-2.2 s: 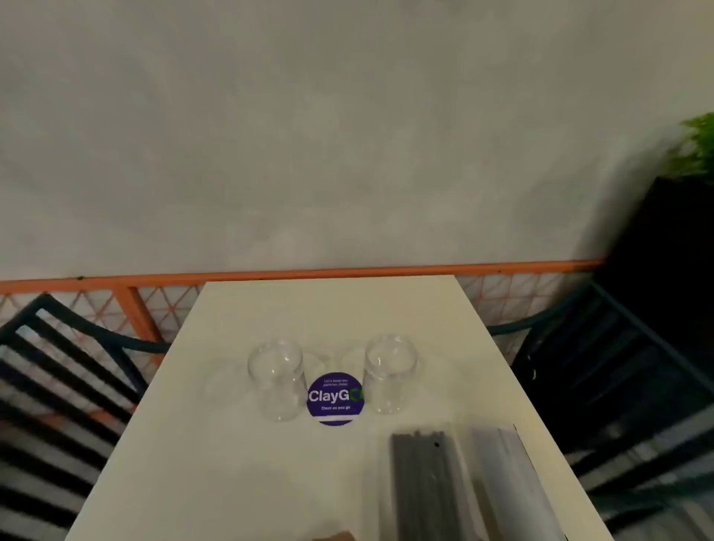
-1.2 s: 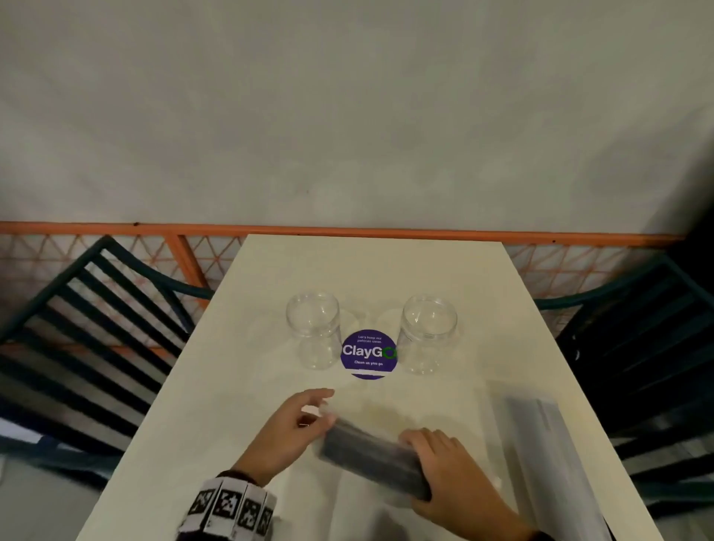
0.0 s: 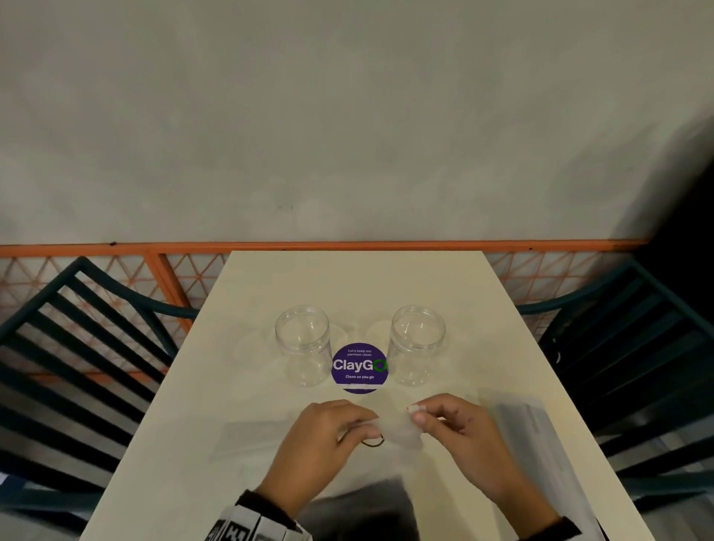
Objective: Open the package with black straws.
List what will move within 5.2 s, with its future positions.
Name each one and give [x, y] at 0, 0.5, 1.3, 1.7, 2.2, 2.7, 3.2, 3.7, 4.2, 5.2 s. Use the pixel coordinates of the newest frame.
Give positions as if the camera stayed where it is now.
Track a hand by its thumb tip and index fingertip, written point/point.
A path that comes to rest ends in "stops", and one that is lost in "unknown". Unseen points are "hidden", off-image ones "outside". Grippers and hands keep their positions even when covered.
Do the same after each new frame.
frosted plastic straw bag: [357, 474] [381, 478] [381, 465] [384, 470] [377, 474] [377, 451] [366, 432] [365, 431] [358, 438] [360, 444]
bundle of black straws: [359, 513] [381, 512] [381, 495] [384, 493] [377, 503] [382, 493] [371, 464] [365, 457] [356, 478] [369, 453]
left hand: [380, 427]/[384, 417] [415, 422]/[409, 425] [311, 414]/[310, 407] [396, 431]/[390, 422] [370, 385]/[378, 408] [292, 401]/[274, 401] [308, 410]/[316, 399] [304, 427]/[279, 406] [303, 394]/[322, 400] [301, 427]/[317, 443]
right hand: [412, 419]/[411, 421] [411, 416]/[411, 421] [467, 388]/[465, 396] [446, 404]/[455, 404] [413, 415]/[409, 403] [448, 389]/[437, 378] [431, 405]/[435, 381] [444, 396]/[446, 395] [422, 408]/[422, 392] [416, 426]/[415, 413]

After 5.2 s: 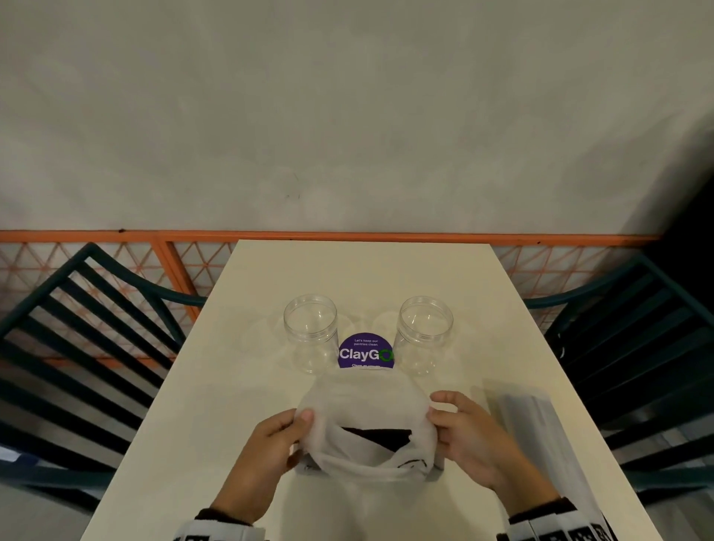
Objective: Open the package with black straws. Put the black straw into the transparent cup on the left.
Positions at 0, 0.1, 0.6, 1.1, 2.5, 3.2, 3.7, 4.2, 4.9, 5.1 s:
frosted plastic straw bag: [368, 429] [368, 431] [368, 435] [366, 440] [378, 443] [320, 435] [339, 420] [337, 424] [320, 420] [312, 427]
bundle of black straws: [377, 438] [380, 428] [390, 434] [362, 437] [376, 437] [323, 412] [327, 417] [344, 416] [354, 394] [346, 391]
left hand: [310, 411]/[327, 427] [303, 412]/[316, 418] [326, 441]/[308, 415] [304, 428]/[303, 422] [322, 459]/[327, 414] [288, 404]/[284, 360] [273, 407]/[280, 395] [300, 412]/[289, 383] [291, 408]/[292, 363] [290, 400]/[292, 396]
right hand: [424, 413]/[423, 401] [430, 421]/[431, 405] [439, 417]/[443, 400] [423, 412]/[420, 405] [436, 421]/[429, 408] [312, 410]/[306, 404] [333, 421]/[339, 390] [348, 412]/[351, 366] [332, 422]/[336, 372] [323, 422]/[333, 371]

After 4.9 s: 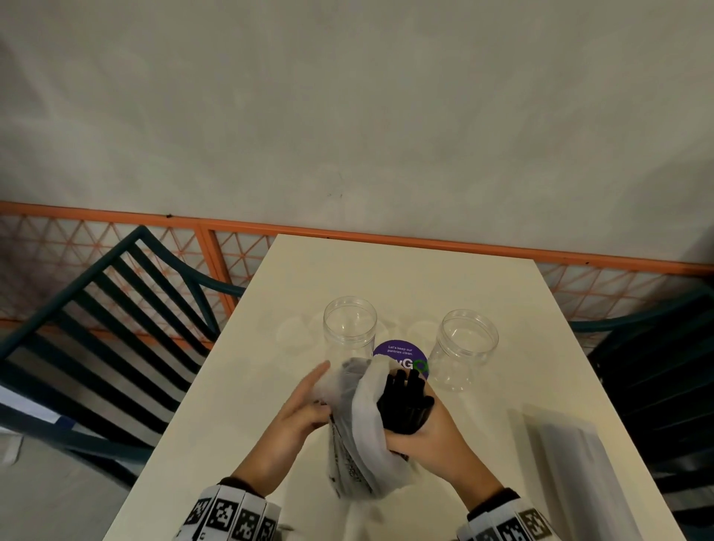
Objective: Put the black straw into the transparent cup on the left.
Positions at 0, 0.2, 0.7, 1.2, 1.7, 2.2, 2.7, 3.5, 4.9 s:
frosted plastic straw bag: [363, 429] [354, 436] [346, 447] [340, 452] [364, 432] [367, 434] [366, 430] [387, 433] [447, 265]
bundle of black straws: [399, 407] [391, 404] [375, 405] [369, 413] [372, 381] [372, 377] [365, 379] [376, 383] [397, 278]
left hand: [335, 414]/[336, 367] [335, 406]/[333, 400] [340, 378]/[343, 385] [301, 388]/[305, 375] [343, 434]/[327, 409] [369, 443]/[356, 436] [386, 449]/[352, 378] [400, 369]/[363, 326] [363, 301]/[305, 237]
right hand: [376, 434]/[381, 382] [366, 432]/[378, 381] [351, 437]/[374, 368] [355, 488]/[360, 399] [385, 425]/[403, 410] [373, 438]/[386, 397] [389, 428]/[381, 392] [388, 426]/[389, 402] [435, 285]/[434, 264]

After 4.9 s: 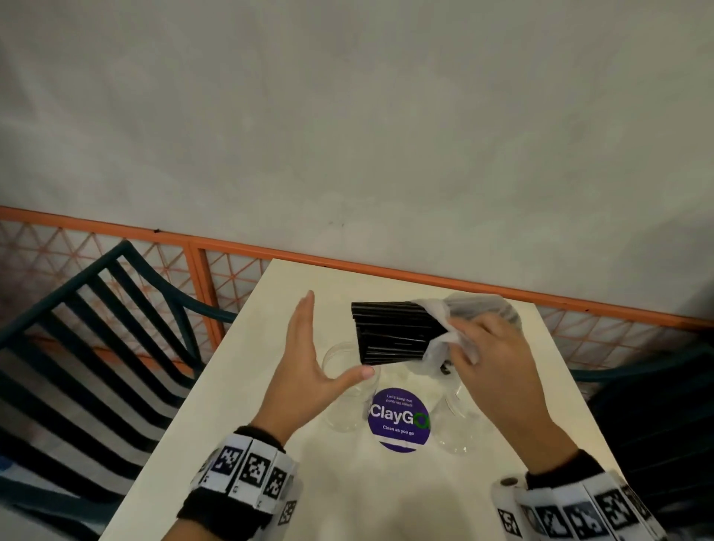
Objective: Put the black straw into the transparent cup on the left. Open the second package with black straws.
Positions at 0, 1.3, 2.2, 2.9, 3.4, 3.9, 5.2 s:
frosted plastic straw bag: [469, 327] [394, 296] [457, 301] [437, 519] outside outside outside
bundle of black straws: [407, 331] [366, 345] [371, 353] [374, 365] stops
left hand: [376, 369]/[314, 287] [381, 379]/[333, 338] [383, 380]/[332, 336] [364, 506]/[363, 479] outside/[371, 535] outside outside
right hand: [454, 348]/[453, 324] [374, 352]/[372, 357] [468, 333]/[492, 261] [501, 518]/[503, 521] outside outside outside

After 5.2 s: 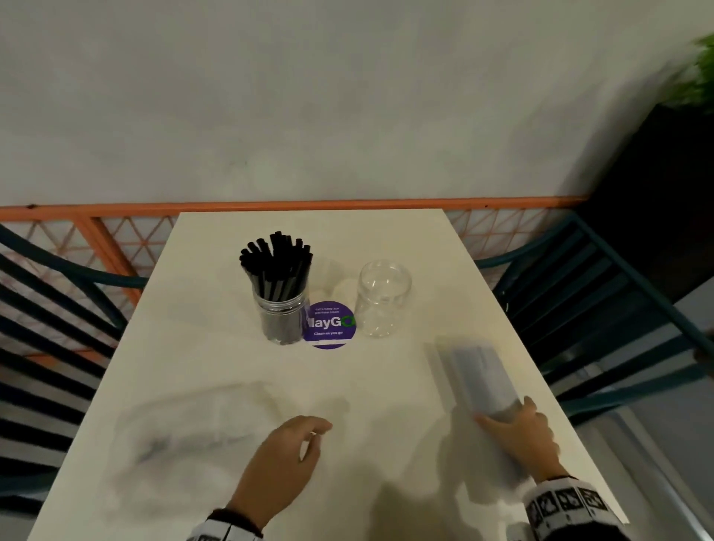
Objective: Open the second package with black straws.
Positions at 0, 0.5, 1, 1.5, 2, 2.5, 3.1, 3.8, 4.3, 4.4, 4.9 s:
black-zip frosted package of straws: [489, 407] [429, 431] [431, 435] [437, 381] [397, 346] [386, 341] [400, 337] [391, 342] [386, 355] [386, 355] [388, 360]
left hand: [320, 435]/[338, 431] [365, 392]/[352, 371] [354, 386]/[353, 385] [335, 291]/[341, 286] [353, 287]/[360, 288] [269, 278]/[280, 276] [416, 283]/[418, 281] [365, 292]/[362, 276] [308, 308]/[303, 301] [307, 305]/[308, 309] [324, 326]/[344, 324]
right hand: [474, 416]/[521, 402] [437, 466]/[429, 419] [439, 373]/[433, 381] [466, 281]/[454, 285] [363, 288]/[353, 277] [460, 267]/[451, 269] [474, 290]/[474, 284] [447, 291]/[455, 280] [470, 289]/[454, 277] [462, 285]/[443, 284] [448, 315]/[430, 310]

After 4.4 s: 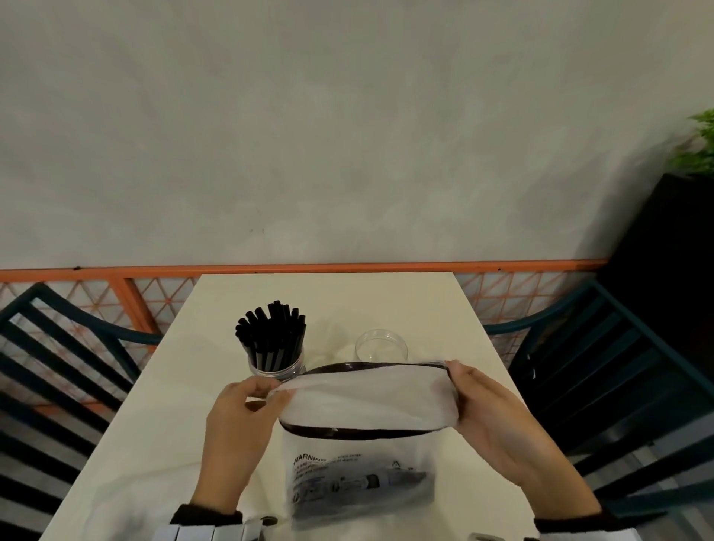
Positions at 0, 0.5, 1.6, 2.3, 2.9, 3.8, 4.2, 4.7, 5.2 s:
black-zip frosted package of straws: [364, 444] [366, 450] [377, 446] [385, 451] [385, 462] [381, 469] [385, 470] [395, 473] [401, 495]
left hand: [287, 384]/[288, 388] [301, 408]/[323, 407] [320, 415]/[340, 424] [339, 447]/[335, 414] [339, 442]/[350, 449] [309, 436]/[301, 440] [331, 449]/[331, 459] [316, 456]/[322, 458] [353, 496]/[314, 505]
right hand: [446, 369]/[428, 365] [433, 400]/[416, 393] [434, 406]/[417, 405] [463, 427]/[460, 413] [435, 436]/[432, 435] [458, 445]/[455, 440] [436, 449]/[433, 449] [455, 445]/[449, 457] [457, 430]/[466, 447]

